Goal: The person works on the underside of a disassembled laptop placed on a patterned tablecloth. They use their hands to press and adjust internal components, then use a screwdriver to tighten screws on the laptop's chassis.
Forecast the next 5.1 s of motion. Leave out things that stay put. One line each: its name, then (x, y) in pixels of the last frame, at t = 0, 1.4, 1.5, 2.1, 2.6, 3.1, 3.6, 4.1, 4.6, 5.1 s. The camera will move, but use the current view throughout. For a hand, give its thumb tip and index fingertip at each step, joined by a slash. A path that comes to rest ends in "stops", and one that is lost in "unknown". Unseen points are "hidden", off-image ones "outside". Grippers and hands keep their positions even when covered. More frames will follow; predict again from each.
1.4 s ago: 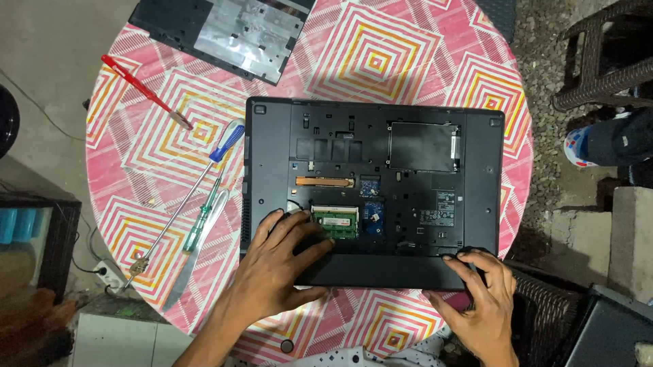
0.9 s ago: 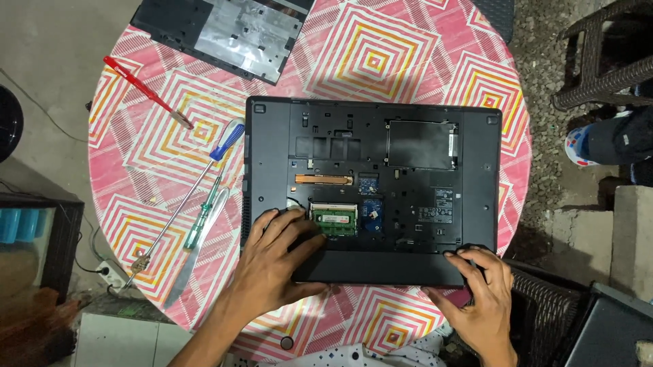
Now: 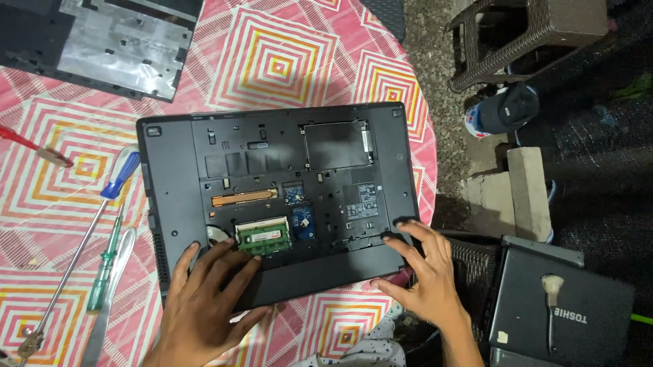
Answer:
black laptop with open underside: (281, 202) (280, 201) (280, 200) (284, 200) (284, 200) (283, 195) (277, 191) (281, 191) (287, 189) (288, 189)
long black laptop battery: (306, 274) (308, 273) (308, 273) (309, 273) (308, 274) (305, 268) (302, 261) stops
left hand: (269, 307)/(259, 260) (269, 303)/(259, 258) (269, 304)/(259, 258) (267, 301)/(257, 260) (262, 302)/(256, 261) (268, 297)/(255, 259) (266, 291)/(257, 254) (266, 286)/(257, 250) stops
right hand: (373, 280)/(385, 240) (381, 269)/(388, 230) (380, 269)/(386, 230) (348, 316)/(356, 308) (354, 276)/(328, 293) (355, 271)/(338, 287) (354, 289)/(375, 255) (343, 276)/(347, 232) (342, 275)/(346, 231) (343, 273)/(336, 238)

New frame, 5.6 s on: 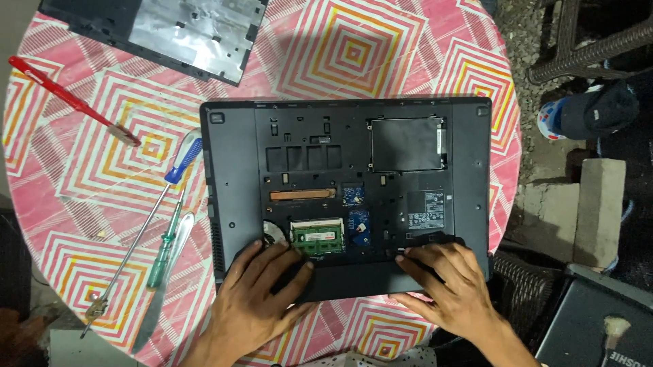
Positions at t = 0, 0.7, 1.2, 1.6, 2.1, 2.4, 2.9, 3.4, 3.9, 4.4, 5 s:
black laptop with open underside: (347, 198) (349, 202) (349, 201) (345, 199) (344, 197) (342, 194) (347, 196) (352, 194) (353, 192) (358, 198) (364, 226)
long black laptop battery: (352, 279) (352, 284) (354, 281) (351, 281) (350, 283) (347, 280) (351, 282) (353, 270) (355, 270) (354, 258) (352, 250)
left hand: (317, 299)/(310, 268) (319, 311)/(306, 280) (318, 305)/(305, 265) (317, 299)/(311, 264) (314, 294)/(313, 256) (316, 290)/(311, 253) (317, 300)/(311, 257) (324, 300)/(313, 256) (330, 296)/(314, 254) (302, 293)/(312, 261) (307, 303)/(308, 267)
right hand: (394, 296)/(402, 260) (396, 304)/(404, 265) (393, 300)/(403, 259) (393, 295)/(397, 261) (392, 292)/(393, 251) (391, 286)/(390, 254) (388, 293)/(387, 257) (374, 298)/(389, 250) (351, 295)/(389, 251) (367, 289)/(390, 252) (339, 300)/(331, 282)

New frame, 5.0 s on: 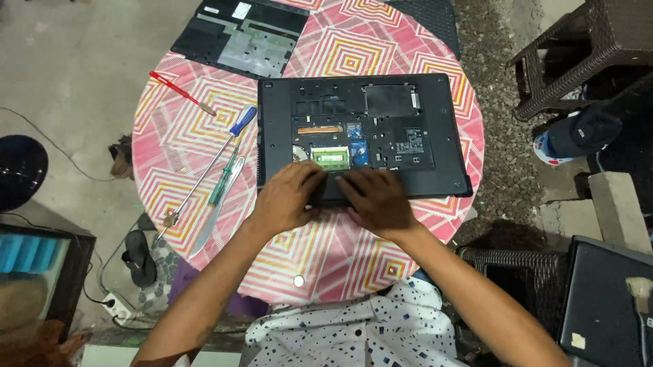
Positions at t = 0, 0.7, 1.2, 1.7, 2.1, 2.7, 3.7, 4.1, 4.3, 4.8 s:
left hand: (323, 211)/(323, 176) (320, 214)/(326, 180) (327, 213)/(325, 179) (329, 209)/(332, 185) (334, 212)/(333, 188) (294, 202)/(271, 176) (311, 210)/(278, 174) (322, 211)/(310, 182) stops
right hand: (347, 208)/(339, 181) (348, 213)/(342, 186) (346, 209)/(344, 184) (383, 210)/(395, 187) (392, 206)/(395, 188) (445, 186)/(467, 172) (435, 189)/(459, 170) (397, 211)/(415, 176) (398, 208)/(416, 177) (392, 209)/(413, 178)

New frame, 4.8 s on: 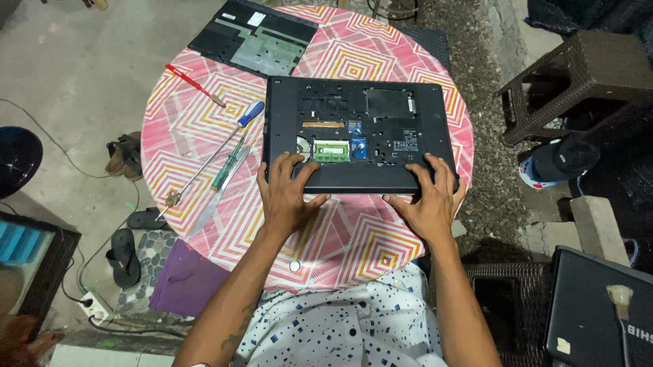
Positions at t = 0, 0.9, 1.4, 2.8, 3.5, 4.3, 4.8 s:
left hand: (324, 197)/(315, 168) (330, 197)/(316, 167) (333, 196)/(337, 167) (336, 188)/(333, 169) (342, 196)/(324, 167) stops
right hand: (387, 199)/(408, 169) (371, 201)/(394, 171) (380, 206)/(387, 172) (385, 201)/(383, 177) (381, 197)/(381, 170) (367, 197)/(385, 168) (372, 193)/(387, 169)

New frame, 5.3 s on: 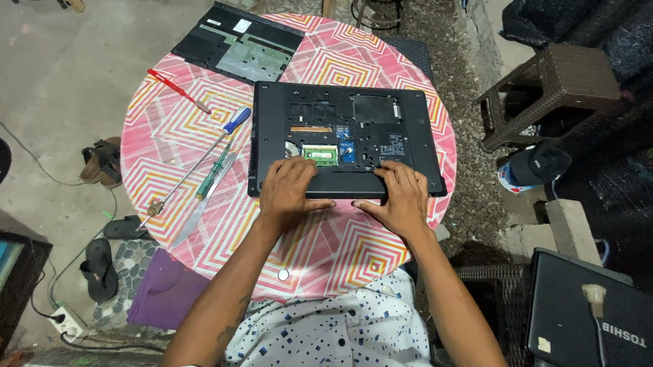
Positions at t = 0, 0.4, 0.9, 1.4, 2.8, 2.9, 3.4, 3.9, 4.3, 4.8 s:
left hand: (336, 203)/(314, 175) (335, 201)/(313, 175) (336, 200)/(313, 175) (337, 196)/(313, 173) (338, 193)/(320, 170) (337, 193)/(319, 170) (338, 192)/(321, 170) (343, 193)/(327, 167) (349, 193)/(328, 165) (350, 195)/(328, 165)
right hand: (357, 201)/(375, 172) (383, 201)/(398, 164) (368, 188)/(385, 168) (379, 171)/(387, 170) (420, 167)/(411, 162) (418, 164)/(411, 159) (399, 168)/(414, 163) (402, 166)/(408, 165) (394, 171)/(404, 167) (397, 169)/(400, 157)

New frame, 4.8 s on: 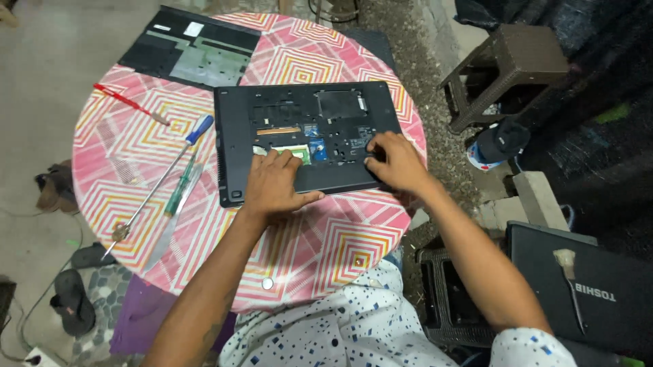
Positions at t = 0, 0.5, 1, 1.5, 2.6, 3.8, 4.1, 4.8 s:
long black laptop battery: (320, 178) (317, 181) (316, 180) (311, 181) (306, 183) (306, 183) (306, 182) (296, 183)
left hand: (325, 195)/(300, 166) (291, 204)/(275, 171) (292, 203)/(285, 171) (292, 202)/(280, 173) (290, 203)/(285, 172) (296, 203)/(281, 175) (294, 204)/(283, 174) (295, 207)/(274, 173)
right hand: (369, 163)/(370, 151) (342, 193)/(343, 167) (342, 194)/(343, 165) (320, 198)/(329, 162) (311, 201)/(318, 165) (311, 201)/(318, 165) (310, 202)/(319, 165) (295, 204)/(285, 172)

